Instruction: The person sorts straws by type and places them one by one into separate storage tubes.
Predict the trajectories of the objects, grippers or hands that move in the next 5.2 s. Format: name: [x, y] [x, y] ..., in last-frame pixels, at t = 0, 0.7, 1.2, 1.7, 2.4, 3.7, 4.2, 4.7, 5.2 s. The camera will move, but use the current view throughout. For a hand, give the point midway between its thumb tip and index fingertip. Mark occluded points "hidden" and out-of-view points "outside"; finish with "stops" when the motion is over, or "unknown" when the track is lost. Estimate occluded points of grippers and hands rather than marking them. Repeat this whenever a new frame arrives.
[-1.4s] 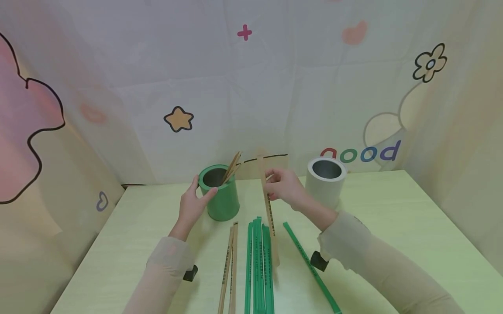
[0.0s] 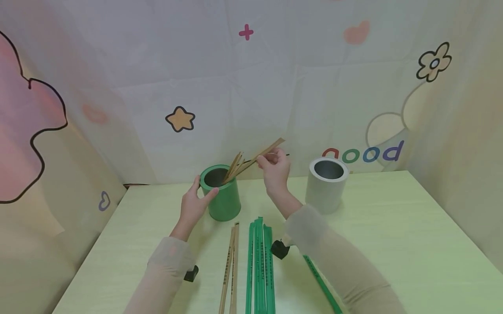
brown paper-wrapped straw: [251, 162] [237, 169] hidden hidden hidden hidden hidden hidden hidden
brown paper-wrapped straw: [235, 269] [235, 269] [235, 269] [235, 269] [235, 269] [242, 269] [242, 268] [244, 262] [246, 227]
right hand: [263, 154] [240, 170] [241, 186] [241, 212] [239, 231] [241, 230] [242, 228] [244, 221] [250, 190]

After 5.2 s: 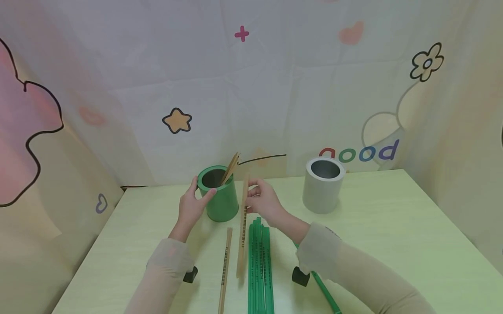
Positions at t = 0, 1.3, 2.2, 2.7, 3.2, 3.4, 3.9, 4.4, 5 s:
brown paper-wrapped straw: [244, 227] [244, 161] hidden hidden hidden hidden hidden hidden hidden
right hand: [247, 190] [253, 155] [240, 173] [239, 194] [234, 222] [233, 226] [229, 238] stops

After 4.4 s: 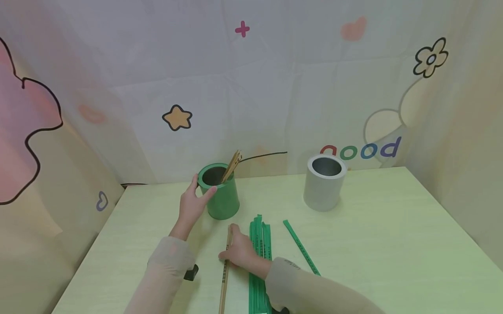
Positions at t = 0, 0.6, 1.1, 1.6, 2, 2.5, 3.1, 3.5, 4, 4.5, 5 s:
brown paper-wrapped straw: [225, 270] [228, 270] [231, 270] [231, 270] [231, 269] [231, 266] [229, 255] [233, 220] [241, 176] [252, 147] [252, 148]
right hand: [229, 234] [233, 235] [234, 234] [235, 234] [236, 234] [237, 233] [236, 220] [238, 193] [249, 159] [262, 138] [261, 141]

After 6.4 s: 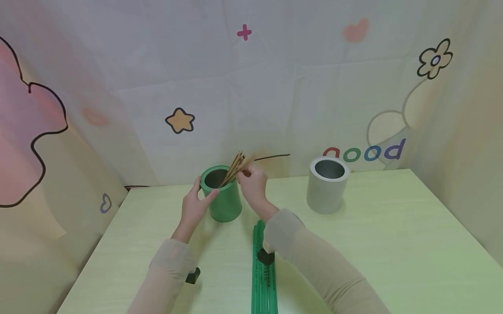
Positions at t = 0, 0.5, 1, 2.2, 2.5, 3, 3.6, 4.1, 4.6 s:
right hand: [241, 172] [238, 181] [248, 188] [318, 170] [333, 168] [340, 172] [335, 173] stops

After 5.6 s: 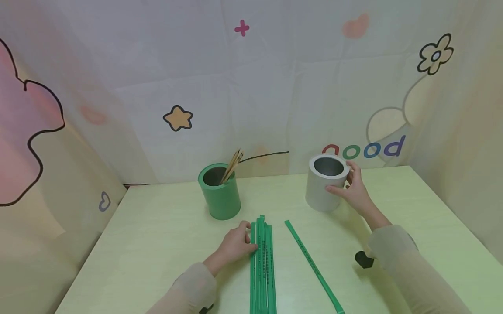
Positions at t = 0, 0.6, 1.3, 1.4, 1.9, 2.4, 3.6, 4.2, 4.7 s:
green paper-wrapped straw: [252, 269] [247, 266] [248, 261] [249, 260] [256, 250] [262, 215] [290, 144] [310, 156] [315, 165]
left hand: [257, 230] [254, 229] [257, 228] [257, 229] [258, 220] [265, 190] [284, 137] [307, 148] [312, 160]

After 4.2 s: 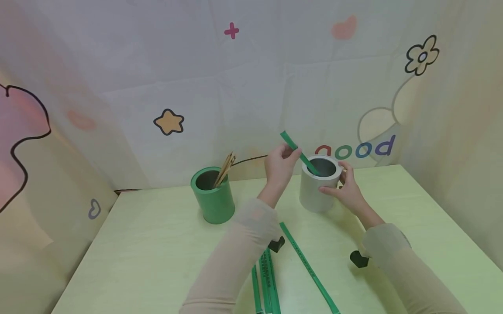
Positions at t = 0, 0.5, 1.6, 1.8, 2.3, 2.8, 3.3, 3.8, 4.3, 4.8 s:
green paper-wrapped straw: [303, 157] [308, 166] [313, 169] stops
green paper-wrapped straw: [254, 275] [254, 275] [254, 275] [254, 275] [254, 275] [254, 275] [254, 275] [254, 275] [247, 268] [241, 268]
left hand: [299, 149] [305, 161] [286, 172] [279, 174] [262, 186] [253, 199] [251, 213] [253, 221] stops

